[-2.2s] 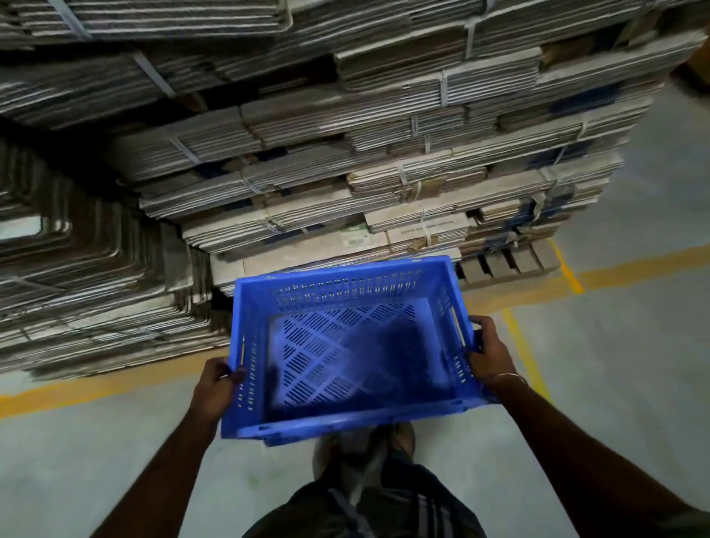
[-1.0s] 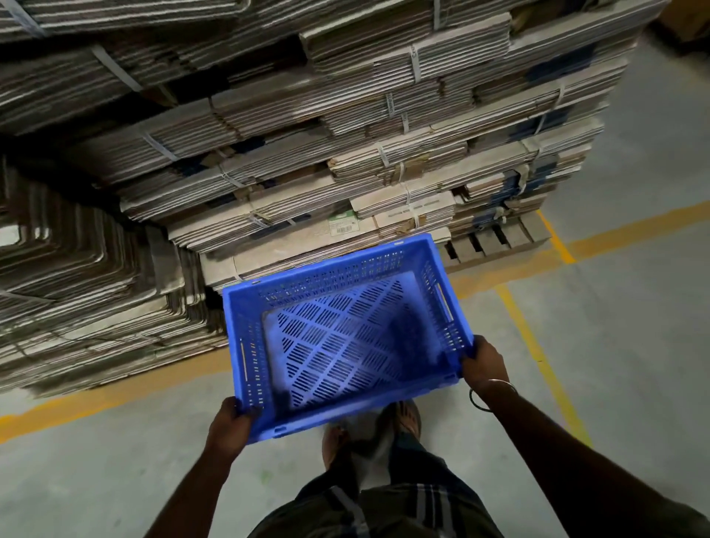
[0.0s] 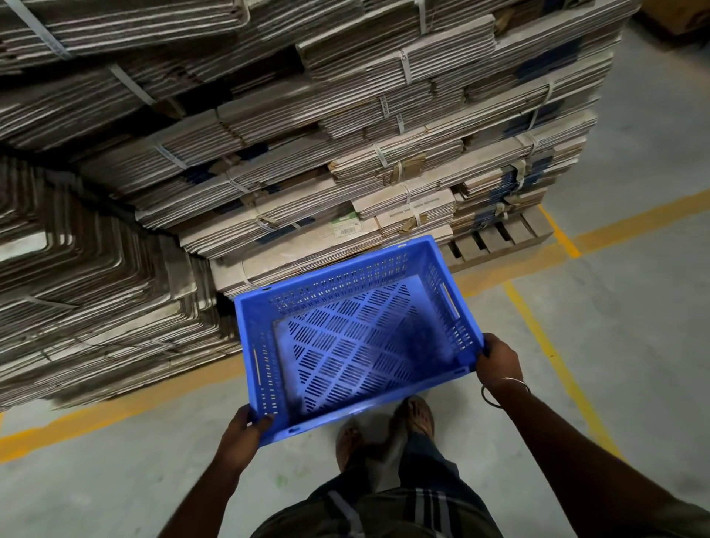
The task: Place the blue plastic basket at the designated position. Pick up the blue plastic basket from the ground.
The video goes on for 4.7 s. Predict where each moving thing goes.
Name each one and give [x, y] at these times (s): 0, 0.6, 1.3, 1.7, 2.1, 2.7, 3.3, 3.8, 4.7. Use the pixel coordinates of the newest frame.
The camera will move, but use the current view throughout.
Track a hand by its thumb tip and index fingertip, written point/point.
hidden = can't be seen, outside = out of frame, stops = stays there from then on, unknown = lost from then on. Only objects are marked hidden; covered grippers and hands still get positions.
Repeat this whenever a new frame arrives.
blue plastic basket: [355, 338] [358, 338] [357, 338] [358, 338] [359, 337] [360, 337] [355, 337] [359, 334] [371, 314]
left hand: [268, 419]/[263, 413] [267, 422]/[262, 411] [254, 431]/[250, 402] [252, 431]/[250, 403] [256, 430]/[244, 396] [266, 427]/[249, 392] [280, 422]/[254, 379] [283, 420]/[255, 379] [251, 497]/[220, 464]
right hand: [484, 357]/[477, 344] [479, 356]/[472, 340] [482, 362]/[475, 347] [481, 356]/[475, 339] [483, 359]/[475, 341] [482, 356]/[480, 326] [473, 360]/[469, 309] [473, 359]/[466, 306] [360, 393]/[338, 360]

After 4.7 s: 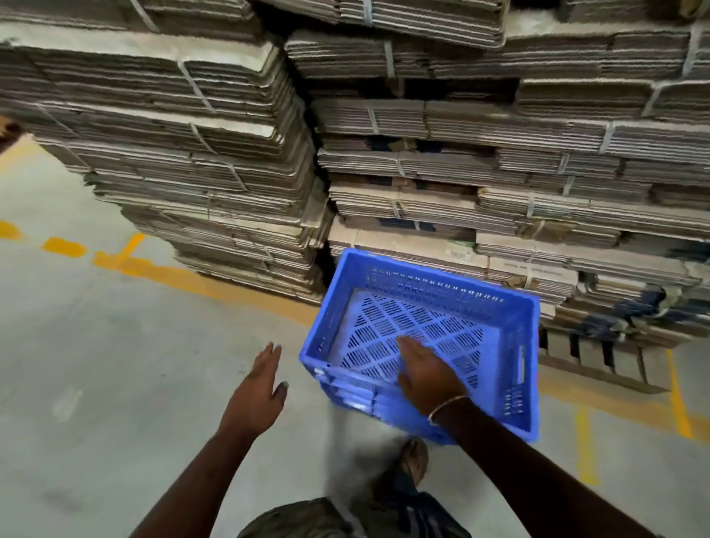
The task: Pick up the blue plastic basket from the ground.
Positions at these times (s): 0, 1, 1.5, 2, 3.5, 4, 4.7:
left hand: [281, 383]/[276, 345] outside outside outside outside outside outside
right hand: [404, 369]/[401, 334] [23, 396]/[12, 371] outside outside outside outside outside

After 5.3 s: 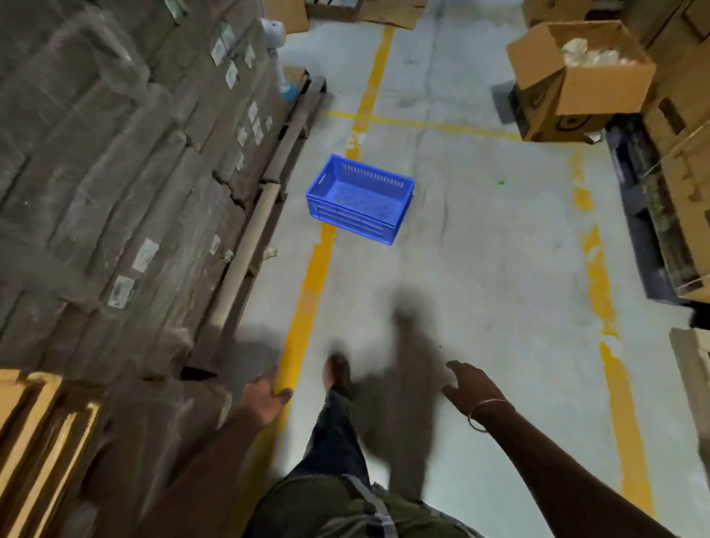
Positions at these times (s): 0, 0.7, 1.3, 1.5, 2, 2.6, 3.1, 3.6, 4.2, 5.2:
blue plastic basket: [361, 199] [361, 199] [362, 195] [362, 198] [395, 224] [485, 286] [579, 467] outside outside hidden
left hand: [289, 391]/[278, 368] [311, 186]/[304, 182] [323, 191]/[314, 189] [316, 197]/[315, 196] [346, 188]/[343, 184] [472, 187]/[480, 183] [639, 333]/[647, 330] outside outside unknown
right hand: [444, 387]/[449, 366] [410, 210]/[418, 207] [387, 213]/[396, 217] [394, 221]/[397, 223] [440, 243]/[442, 248] [450, 344]/[445, 343] [460, 507]/[444, 510] outside outside unknown

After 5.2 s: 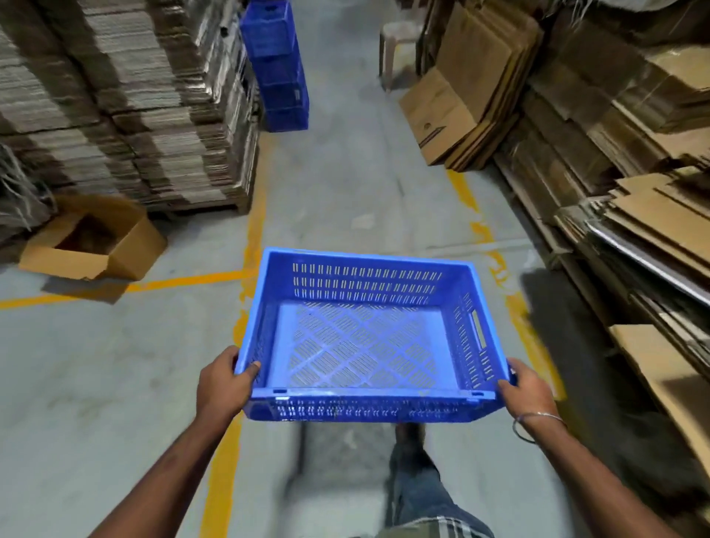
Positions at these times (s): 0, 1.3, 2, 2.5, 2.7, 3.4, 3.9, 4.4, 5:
blue plastic basket: [372, 337] [365, 122] [332, 64] [311, 24] [298, 13] [258, 16] [250, 28] [255, 36] [257, 37]
left hand: [255, 367]/[248, 368] [311, 80]/[308, 79] [288, 22]/[285, 27] outside outside outside outside outside outside
right hand: [501, 388]/[496, 371] [425, 77]/[425, 74] [374, 12]/[375, 4] outside outside outside outside outside outside

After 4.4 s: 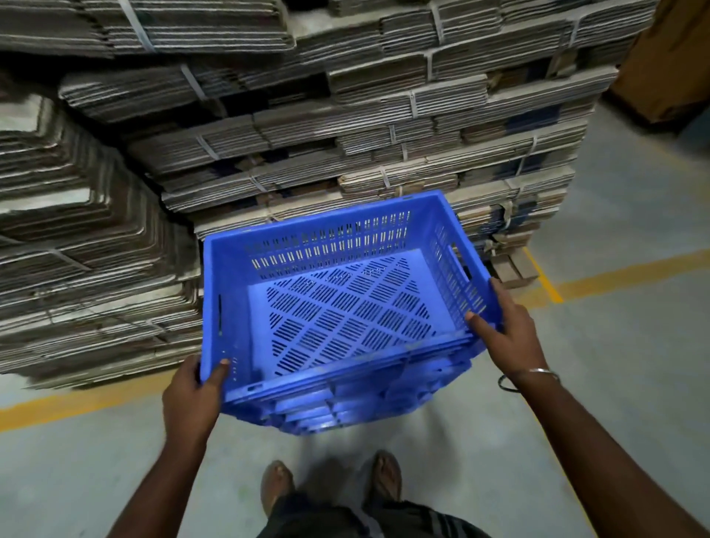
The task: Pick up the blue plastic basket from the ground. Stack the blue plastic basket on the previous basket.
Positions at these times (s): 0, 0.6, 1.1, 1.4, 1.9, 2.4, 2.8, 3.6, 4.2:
left hand: [222, 362]/[216, 359] [210, 363]/[207, 362] [209, 361]/[189, 322] [210, 369]/[191, 325] [212, 361]/[194, 315] [233, 340]/[197, 294] [235, 342]/[199, 296] [376, 332]/[382, 291] [660, 370]/[660, 326]
right hand: [468, 316]/[491, 280] [465, 329]/[491, 291] [466, 326]/[493, 290] [467, 325]/[494, 289] [465, 326]/[493, 291] [470, 320]/[477, 269] [469, 317]/[478, 268] [553, 370]/[572, 363] outside

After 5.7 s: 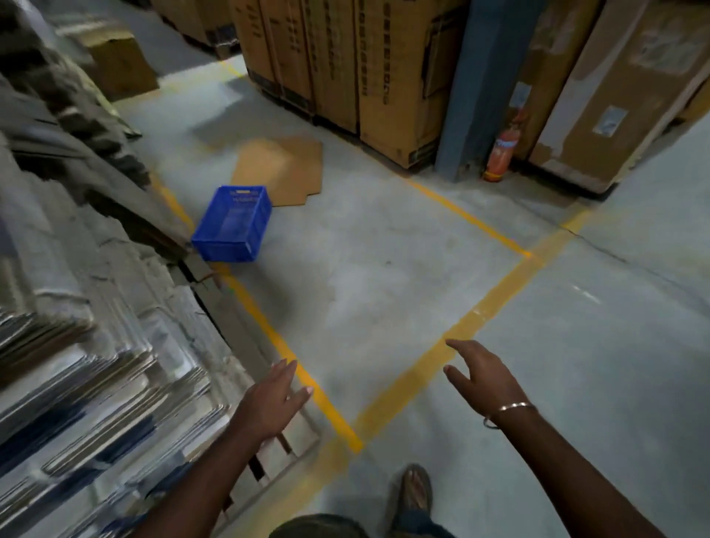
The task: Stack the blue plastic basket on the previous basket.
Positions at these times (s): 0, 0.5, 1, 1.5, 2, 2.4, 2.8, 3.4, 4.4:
blue plastic basket: [233, 223] [233, 223] [233, 223] [233, 223] [233, 223] [232, 223] [235, 236] [234, 185] [341, 201]
left hand: [309, 387]/[294, 360] [303, 261]/[286, 257] [273, 184]/[258, 185] [241, 170]/[230, 179] [225, 175]/[214, 184] [232, 218]/[223, 227] [233, 232]/[216, 238] [213, 168]/[205, 179] [413, 151]/[417, 162]
right hand: [448, 370]/[449, 343] [390, 223]/[387, 212] [339, 150]/[335, 142] [291, 132]/[283, 127] [258, 146]/[251, 143] [255, 182]/[248, 177] [251, 188]/[241, 186] [244, 132]/[230, 130] [292, 132]/[279, 138]

